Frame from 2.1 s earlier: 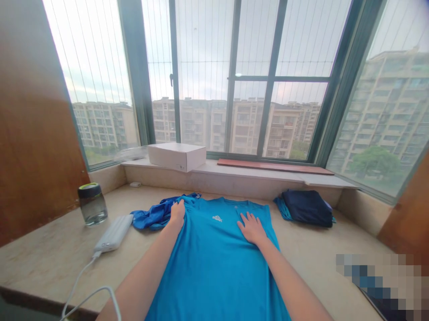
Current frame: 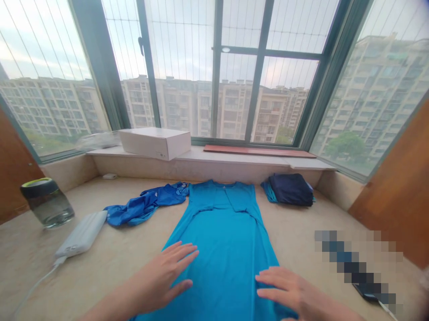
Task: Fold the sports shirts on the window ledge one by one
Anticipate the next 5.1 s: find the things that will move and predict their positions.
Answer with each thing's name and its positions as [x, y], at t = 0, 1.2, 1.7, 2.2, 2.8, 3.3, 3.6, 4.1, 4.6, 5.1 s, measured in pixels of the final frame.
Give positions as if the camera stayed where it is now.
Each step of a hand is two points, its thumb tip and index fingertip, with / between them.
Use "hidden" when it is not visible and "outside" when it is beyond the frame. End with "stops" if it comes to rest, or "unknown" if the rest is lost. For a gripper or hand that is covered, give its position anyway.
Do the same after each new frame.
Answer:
turquoise sports shirt: [220, 245] [220, 245] [223, 242] [222, 243] [219, 213] [218, 257] [220, 272] [216, 270] [217, 267] [220, 267]
right hand: outside/[257, 296] [251, 215]/[248, 207] [248, 204]/[248, 196] [250, 204]/[247, 203] [249, 165]/[249, 164] [250, 211]/[244, 202] [252, 217]/[251, 217] [263, 282]/[254, 261] [264, 288]/[258, 281] [251, 209]/[249, 203]

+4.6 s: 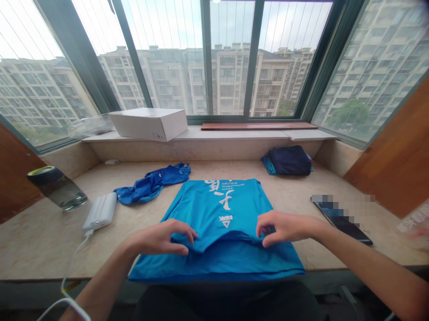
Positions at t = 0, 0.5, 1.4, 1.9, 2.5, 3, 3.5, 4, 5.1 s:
turquoise sports shirt: [220, 227] [222, 228] [219, 211] [219, 212] [219, 212] [219, 214] [225, 208] [223, 212] [229, 224]
left hand: [191, 243]/[195, 242] [194, 184]/[198, 180] [177, 218]/[182, 219] [176, 233]/[183, 221] [188, 202]/[193, 195] [186, 206]/[188, 197] [188, 217]/[193, 207] [197, 237]/[204, 225] unknown
right hand: [262, 242]/[257, 237] [251, 181]/[249, 177] [273, 217]/[267, 218] [267, 205]/[264, 202] [274, 182]/[275, 187] [263, 207]/[260, 204] [279, 197]/[270, 194] [237, 201]/[233, 200] [254, 270]/[244, 270]

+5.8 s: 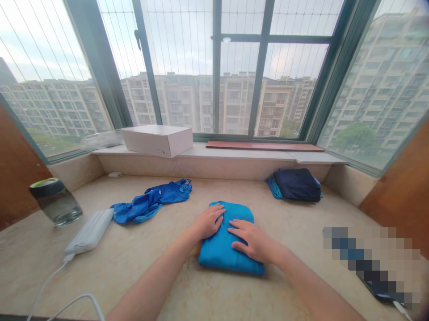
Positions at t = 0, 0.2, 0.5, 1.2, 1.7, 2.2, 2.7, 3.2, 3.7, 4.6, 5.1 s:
turquoise sports shirt: [229, 237] [227, 236] [228, 230] [238, 244] [244, 226] [245, 227] [246, 227] [243, 230] [241, 228] [232, 226] [221, 225]
left hand: [222, 219]/[228, 212] [223, 218]/[227, 210] [220, 216]/[229, 207] [231, 220]/[235, 216] [223, 211]/[228, 205] [229, 214]/[232, 207] [231, 217]/[235, 214] [231, 219]/[234, 216] [229, 219]/[231, 215] [216, 209]/[215, 204] [202, 205]/[202, 204]
right hand: [233, 247]/[227, 229] [237, 279]/[224, 243] [231, 251]/[224, 247] [257, 203]/[254, 203] [228, 237]/[230, 212] [225, 238]/[226, 212] [251, 206]/[244, 212] [233, 227]/[231, 210] [236, 222]/[234, 215] [234, 236]/[227, 232] [239, 229]/[236, 221]

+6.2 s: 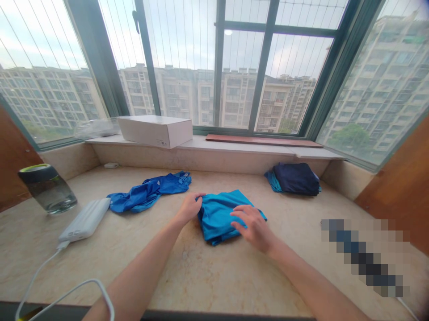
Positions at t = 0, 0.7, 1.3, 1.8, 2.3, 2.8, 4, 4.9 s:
turquoise sports shirt: [227, 216] [233, 213] [238, 204] [236, 204] [238, 204] [242, 230] [233, 231] [229, 219]
left hand: [203, 199]/[208, 196] [211, 195]/[214, 189] [216, 200]/[220, 195] [211, 207]/[214, 206] [224, 221]/[233, 208] [216, 194]/[216, 186] [229, 220]/[231, 221] [217, 208]/[220, 200]
right hand: [234, 223]/[230, 215] [217, 237]/[219, 217] [242, 219]/[233, 204] [230, 230]/[229, 214] [239, 215]/[232, 210] [253, 200]/[246, 197] [240, 230]/[228, 226] [235, 239]/[225, 230]

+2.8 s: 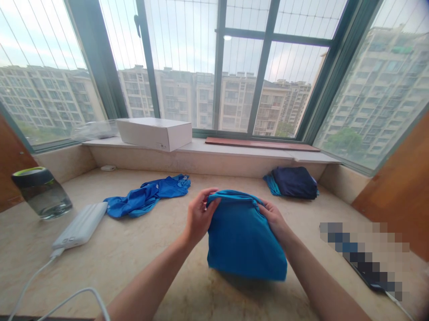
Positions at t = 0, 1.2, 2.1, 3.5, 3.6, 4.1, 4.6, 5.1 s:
turquoise sports shirt: [244, 235] [234, 236] [231, 223] [230, 215] [231, 213] stops
left hand: [217, 198]/[217, 190] [230, 225]/[232, 226] [217, 212]/[220, 204] [222, 221]/[231, 209] [218, 216]/[227, 205] [233, 209]/[228, 201] [221, 201]/[224, 201] [209, 194]/[209, 194]
right hand: [254, 205]/[247, 201] [241, 235]/[229, 232] [236, 244]/[226, 235] [238, 213]/[231, 208] [240, 211]/[235, 201] [237, 209]/[228, 201] [238, 215]/[238, 199] [227, 228]/[221, 213]

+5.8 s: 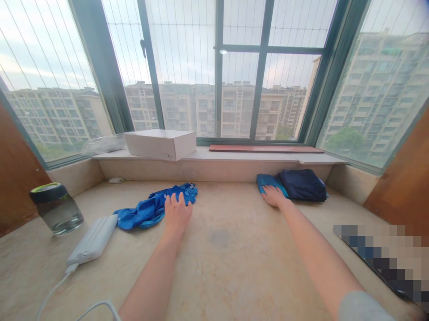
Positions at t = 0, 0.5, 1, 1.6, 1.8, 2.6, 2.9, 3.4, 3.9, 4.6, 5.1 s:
royal blue printed sports shirt: [153, 208] [161, 208] [243, 221] [244, 239] [239, 241] [236, 219] [246, 223] [244, 225] [248, 225] [243, 223] [246, 220]
left hand: [188, 202]/[183, 194] [193, 202]/[189, 195] [229, 223]/[235, 212] [223, 221]/[230, 211] [217, 216]/[224, 211] [186, 198]/[191, 192] [223, 218]/[224, 201] [223, 222]/[224, 218] [235, 227]/[236, 208] [219, 223]/[219, 208] [211, 207]/[213, 206]
right hand: [259, 190]/[260, 184] [254, 222]/[249, 214] [256, 227]/[251, 216] [247, 280]/[235, 277] [251, 236]/[246, 241] [279, 203]/[274, 200] [271, 215]/[268, 207] [258, 226]/[253, 221] [250, 232]/[246, 234] [258, 232]/[252, 221] [263, 219]/[262, 222]

